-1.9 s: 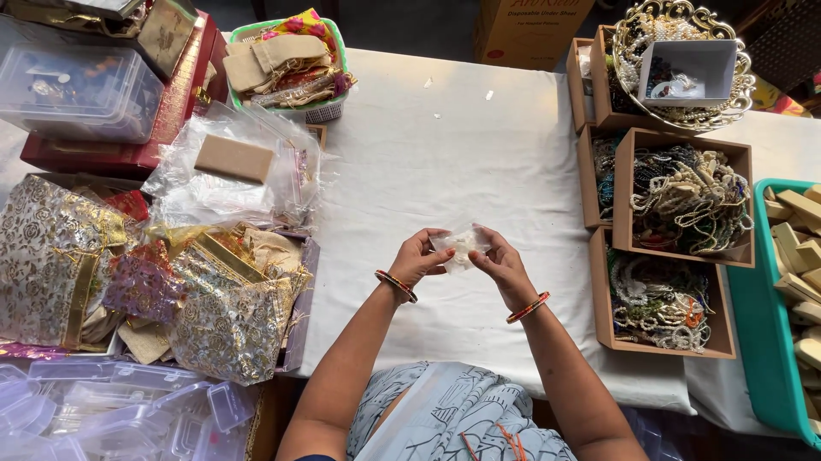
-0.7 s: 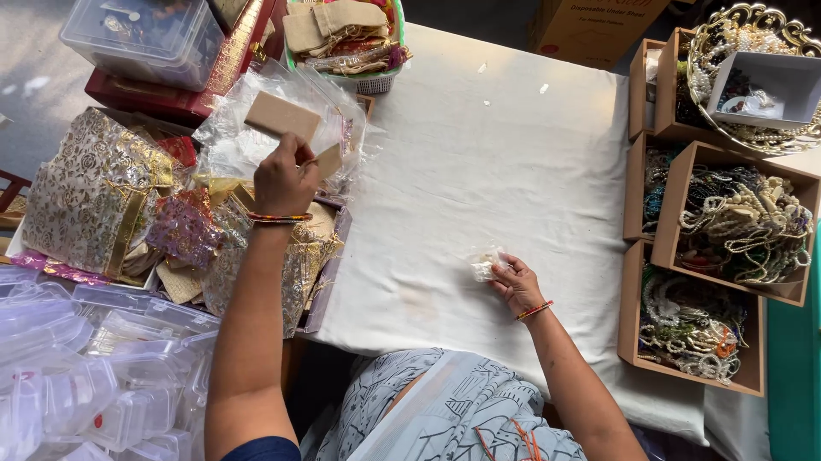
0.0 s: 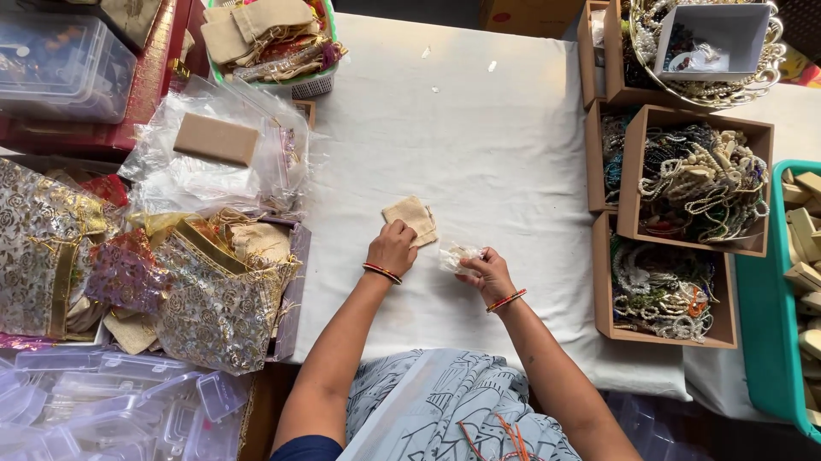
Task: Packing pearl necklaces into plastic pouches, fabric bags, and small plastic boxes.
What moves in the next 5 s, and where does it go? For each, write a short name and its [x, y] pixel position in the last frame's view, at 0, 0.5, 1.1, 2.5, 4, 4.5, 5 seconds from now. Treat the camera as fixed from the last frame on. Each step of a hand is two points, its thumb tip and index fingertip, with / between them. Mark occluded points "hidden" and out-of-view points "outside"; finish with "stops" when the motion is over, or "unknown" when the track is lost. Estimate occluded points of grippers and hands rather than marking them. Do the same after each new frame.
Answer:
small clear plastic pouch of pearls: [458, 259] [434, 268] [442, 259] [431, 244] [430, 252] [437, 234] [443, 242]
left hand: [416, 250]/[415, 239] [415, 243]/[424, 235] [423, 255]/[440, 236] [413, 239]/[407, 235] [435, 231]/[411, 199] [434, 224]/[429, 212] [443, 235]/[443, 229]
right hand: [465, 258]/[474, 254] [441, 266]/[444, 253] [445, 251]/[448, 247] [442, 234]/[448, 241] [434, 245]/[438, 241] [445, 243]/[445, 231] [445, 241]/[444, 239]

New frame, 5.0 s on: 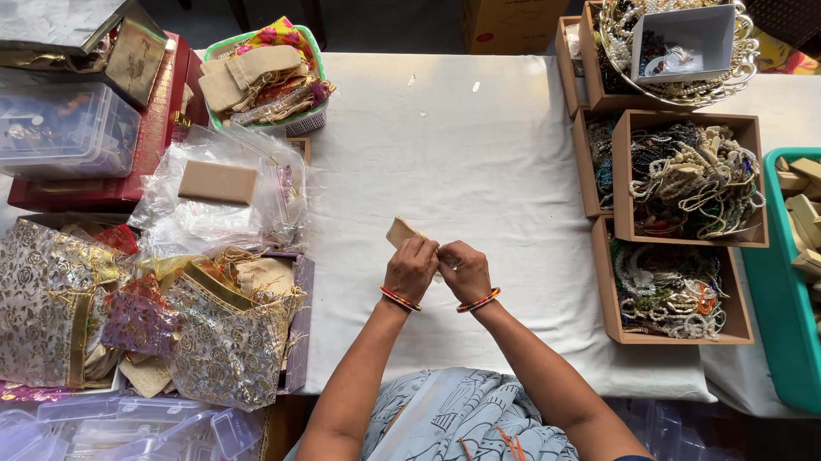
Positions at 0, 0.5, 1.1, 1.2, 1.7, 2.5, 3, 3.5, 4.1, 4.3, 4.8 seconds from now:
beige fabric drawstring bag: [404, 234] [447, 226] [430, 242] [431, 244] [428, 227] [432, 242] [437, 245] [436, 250] [426, 251] [424, 255] [489, 232]
left hand: [434, 253]/[434, 246] [427, 250]/[428, 244] [425, 264]/[424, 264] [419, 265]/[419, 265] [431, 261]/[425, 246] [419, 267]/[414, 252] [426, 271]/[424, 254] [422, 274]/[424, 265] [424, 263]/[416, 251] [420, 261]/[413, 252] [152, 408]/[106, 409]
right hand: [438, 259]/[437, 256] [452, 259]/[461, 252] [446, 262]/[466, 253] [433, 281]/[449, 252] [452, 257]/[453, 255] [439, 272]/[437, 271] [441, 265]/[443, 264] [448, 266]/[441, 260] [432, 288]/[422, 237] [423, 283]/[426, 242] [499, 228]/[497, 227]

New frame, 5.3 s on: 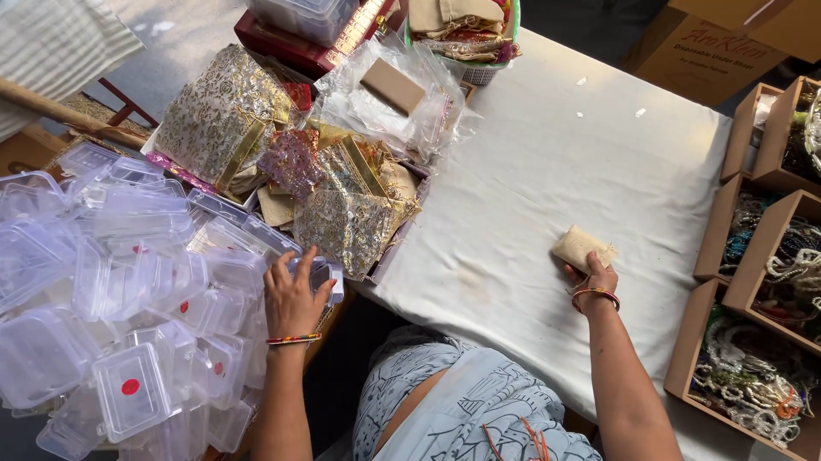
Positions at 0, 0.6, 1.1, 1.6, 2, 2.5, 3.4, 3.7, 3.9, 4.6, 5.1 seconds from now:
beige fabric drawstring bag: [581, 248] [567, 263] [564, 278] [558, 248] [512, 240] [533, 240] [574, 255] [559, 251] [530, 257] [548, 278] [556, 273]
small clear hinged plastic box: [327, 282] [496, 271] [517, 199] [517, 220] [522, 228] [533, 224] [539, 271] [501, 181] [513, 172] stops
left hand: [334, 285]/[314, 247] [491, 245]/[516, 236] [503, 247]/[493, 216] [504, 249]/[501, 246] [506, 256]/[507, 216] [526, 245]/[527, 227] [514, 290]/[496, 268] [494, 213]/[477, 205] [522, 234]/[521, 215] [535, 299]/[532, 302] [516, 271]/[541, 258]
right hand: [595, 250]/[593, 248] [580, 264]/[577, 259] [580, 285]/[579, 271] [573, 249]/[574, 240] [521, 229]/[517, 223] [529, 242]/[534, 223] [599, 259]/[592, 259] [577, 260]/[573, 260] [549, 261]/[545, 262] [574, 261]/[572, 249] [549, 288]/[551, 284]

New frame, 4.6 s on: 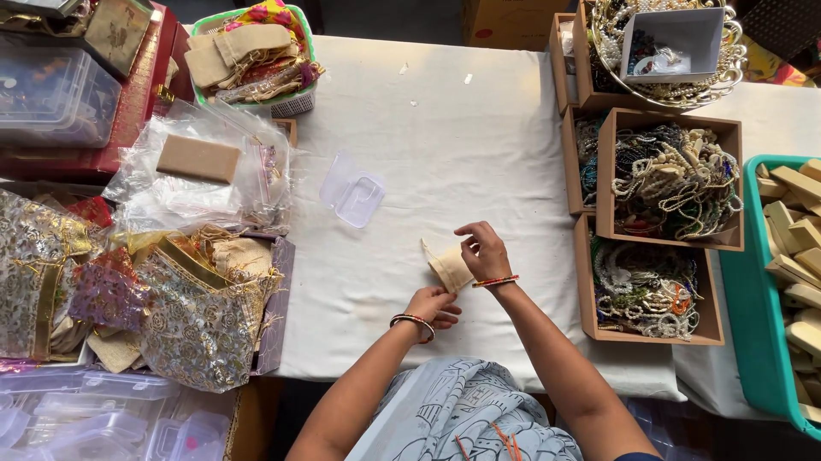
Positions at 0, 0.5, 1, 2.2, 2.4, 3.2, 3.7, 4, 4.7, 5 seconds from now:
beige fabric drawstring bag: [450, 266] [455, 259] [455, 273] [429, 256] [430, 261] [431, 251] stops
left hand: [449, 290]/[449, 293] [420, 272]/[438, 249] [448, 247]/[442, 251] [415, 282]/[415, 262] [405, 279]/[406, 268] [427, 277]/[427, 267] [423, 287]/[428, 259] [420, 273]/[425, 267] [427, 255]/[418, 245] [425, 260]/[403, 240]
right hand: [464, 243]/[457, 232] [453, 277]/[454, 272] [485, 258]/[473, 242] [440, 272]/[438, 264] [436, 274]/[436, 271] [433, 274]/[432, 265] [433, 275]/[431, 264] [432, 282]/[429, 266] [433, 260]/[437, 255] [431, 265]/[443, 229]

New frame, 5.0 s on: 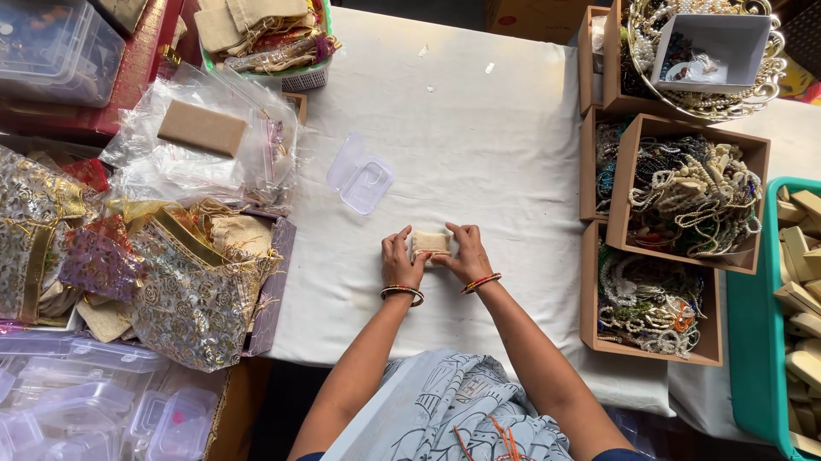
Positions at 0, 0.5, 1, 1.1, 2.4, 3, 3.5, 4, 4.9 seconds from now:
beige fabric drawstring bag: [431, 243] [435, 265] [431, 271] [437, 268] [437, 237] [430, 255] [432, 256] [432, 261] [431, 263]
small clear hinged plastic box: [362, 177] [362, 177] [362, 177] [362, 177] [423, 242] [427, 244] [430, 244] [428, 247] [430, 262]
left hand: [428, 253]/[407, 231] [432, 264]/[424, 255] [423, 255]/[415, 240] [439, 267]/[432, 251] [412, 269]/[408, 244] [419, 258]/[413, 251] [419, 254]/[417, 242] [426, 255]/[412, 236] [423, 285]/[426, 251]
right hand: [433, 259]/[449, 224] [445, 270]/[450, 256] [441, 278]/[437, 263] [445, 277]/[441, 263] [446, 238]/[444, 224] [438, 248]/[437, 241] [446, 246]/[442, 250] [434, 245]/[453, 221] [449, 278]/[448, 255]

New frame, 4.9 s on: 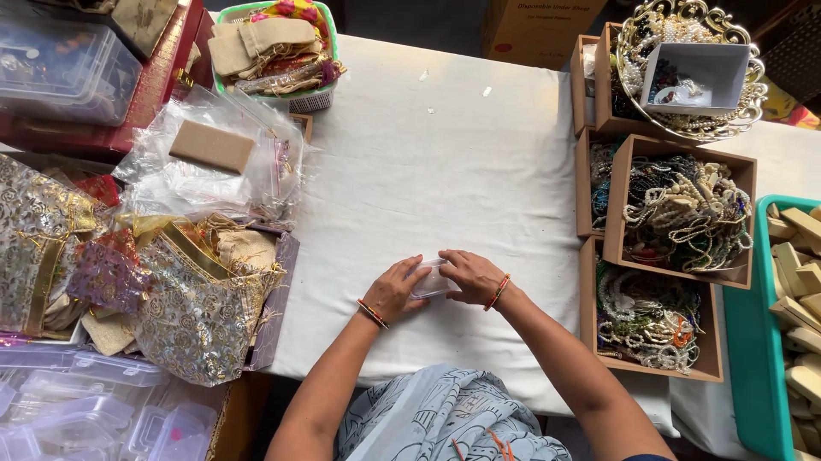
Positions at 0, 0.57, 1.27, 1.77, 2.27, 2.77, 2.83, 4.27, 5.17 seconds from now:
small clear hinged plastic box: [432, 279] [507, 173] [549, 95] [546, 80] stops
white bead necklace: [614, 298] [614, 298] [614, 298] [614, 298] [627, 279] [644, 278] [656, 275] [414, 248] [449, 237]
left hand: [424, 303]/[427, 268] [430, 275]/[418, 242] [430, 289]/[418, 253] [430, 271]/[418, 238] [425, 264]/[415, 235] [425, 270]/[418, 245] [434, 270]/[426, 244] [366, 272]/[367, 264] [372, 236]/[369, 208]
right hand: [449, 296]/[448, 272] [481, 200]/[476, 177] [522, 116]/[531, 90] [464, 275]/[467, 248] [642, 295]/[649, 294] [688, 275]/[690, 276] [712, 271]/[713, 273] [428, 256]/[424, 230] [394, 243]/[397, 216]

